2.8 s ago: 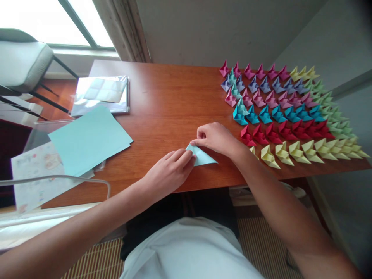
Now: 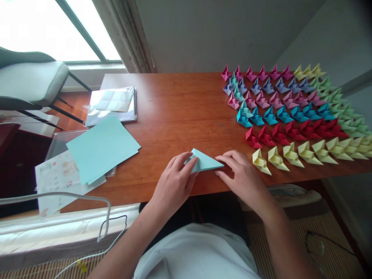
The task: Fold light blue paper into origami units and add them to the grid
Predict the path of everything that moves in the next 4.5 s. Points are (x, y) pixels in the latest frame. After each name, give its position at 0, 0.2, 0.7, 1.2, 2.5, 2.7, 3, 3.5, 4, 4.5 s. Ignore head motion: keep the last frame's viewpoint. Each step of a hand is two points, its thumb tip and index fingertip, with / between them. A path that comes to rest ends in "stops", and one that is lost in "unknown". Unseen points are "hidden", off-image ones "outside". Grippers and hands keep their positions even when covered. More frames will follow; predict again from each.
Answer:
light blue folded origami paper: (203, 161) (202, 161) (200, 162) (204, 170) (205, 170) (206, 169) (205, 166) (207, 166) (206, 169) (206, 175)
left hand: (194, 172)/(199, 160) (193, 171)/(198, 157) (199, 173)/(199, 148) (211, 184)/(207, 155) (212, 187)/(207, 158) (212, 186)/(206, 158) (210, 179)/(206, 156) (205, 169)/(201, 160) (202, 179)/(203, 155) (210, 171)/(211, 162)
right hand: (217, 170)/(214, 160) (216, 167)/(213, 162) (216, 163)/(213, 164) (208, 169)/(211, 166) (203, 176)/(206, 168) (204, 175)/(207, 168) (208, 170)/(209, 167) (213, 167)/(207, 156) (220, 164)/(206, 160) (222, 173)/(207, 166)

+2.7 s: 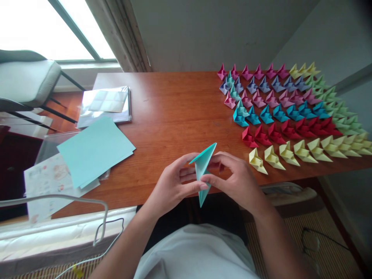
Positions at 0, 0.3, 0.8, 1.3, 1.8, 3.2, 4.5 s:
light blue folded origami paper: (202, 170) (202, 167) (204, 167) (202, 170) (203, 176) (206, 186) (191, 164)
left hand: (208, 188)/(203, 159) (207, 180)/(203, 156) (201, 170)/(198, 161) (199, 180)/(200, 156) (207, 172)/(207, 163) (210, 181)/(206, 183) (187, 157)/(188, 167)
right hand: (200, 176)/(204, 169) (205, 171)/(206, 168) (210, 168)/(204, 157) (217, 165)/(203, 161) (219, 174)/(204, 167) (207, 165)/(208, 170) (197, 177)/(196, 182)

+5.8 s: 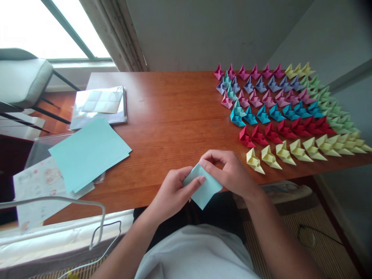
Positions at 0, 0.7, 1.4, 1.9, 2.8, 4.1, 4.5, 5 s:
light blue folded origami paper: (203, 187) (195, 177) (193, 163) (193, 163) (189, 163) (193, 164) stops
left hand: (206, 181)/(201, 189) (198, 169)/(192, 180) (180, 160)/(182, 158) (187, 166)/(194, 162) (200, 197)/(197, 178) (194, 176)/(196, 168) (195, 178)/(197, 165) (193, 171)/(197, 159)
right hand: (200, 161)/(201, 170) (199, 164)/(202, 172) (202, 156)/(202, 162) (200, 154)/(197, 153) (198, 157)/(189, 148) (197, 156)/(188, 148) (209, 157)/(202, 154) (209, 168)/(197, 162)

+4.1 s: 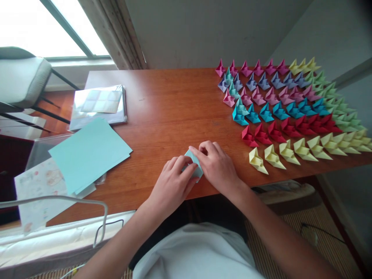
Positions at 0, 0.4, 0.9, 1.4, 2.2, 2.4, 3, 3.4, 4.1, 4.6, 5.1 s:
left hand: (196, 176)/(198, 168) (197, 179)/(199, 165) (195, 171)/(199, 159) (186, 168)/(197, 163) (191, 164)/(195, 165) (189, 165)/(195, 166) (194, 164)/(195, 165) (194, 164)/(195, 164) (179, 165)/(180, 168) (186, 165)/(188, 155) (192, 158)/(192, 152)
right hand: (199, 156)/(190, 148) (211, 157)/(204, 154) (211, 169)/(199, 162) (207, 166)/(200, 165) (208, 165)/(204, 163) (210, 162)/(206, 165) (210, 161)/(208, 165) (211, 162)/(207, 163) (206, 162)/(203, 165) (206, 161)/(203, 163) (202, 157)/(203, 162)

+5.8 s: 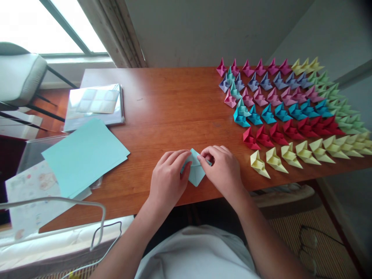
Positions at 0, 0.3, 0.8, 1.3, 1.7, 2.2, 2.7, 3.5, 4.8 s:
left hand: (189, 162)/(192, 155) (188, 168)/(195, 158) (187, 170)/(194, 158) (187, 170)/(194, 158) (191, 178)/(198, 165) (204, 186)/(199, 167) (203, 187)/(197, 167) (202, 187)/(199, 169) (186, 164)/(186, 153)
right hand: (200, 156)/(203, 160) (200, 156)/(203, 160) (200, 158)/(195, 150) (200, 159)/(192, 151) (198, 158)/(193, 155) (205, 171)/(196, 159) (220, 177)/(211, 163) (214, 179)/(206, 166) (205, 164)/(206, 158)

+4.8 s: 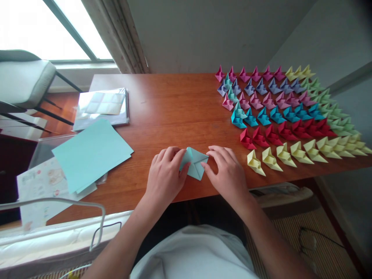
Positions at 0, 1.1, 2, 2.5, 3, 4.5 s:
light blue folded origami paper: (194, 164) (194, 167) (198, 173) (189, 158) (191, 167) (193, 163)
left hand: (186, 162)/(186, 152) (187, 169)/(186, 161) (194, 179)/(195, 163) (187, 163)/(184, 160) (177, 169)/(188, 166) (184, 168)/(190, 166)
right hand: (204, 163)/(205, 157) (201, 167)/(203, 160) (208, 168)/(200, 166) (203, 169)/(202, 161) (209, 165)/(199, 164) (205, 171)/(199, 168)

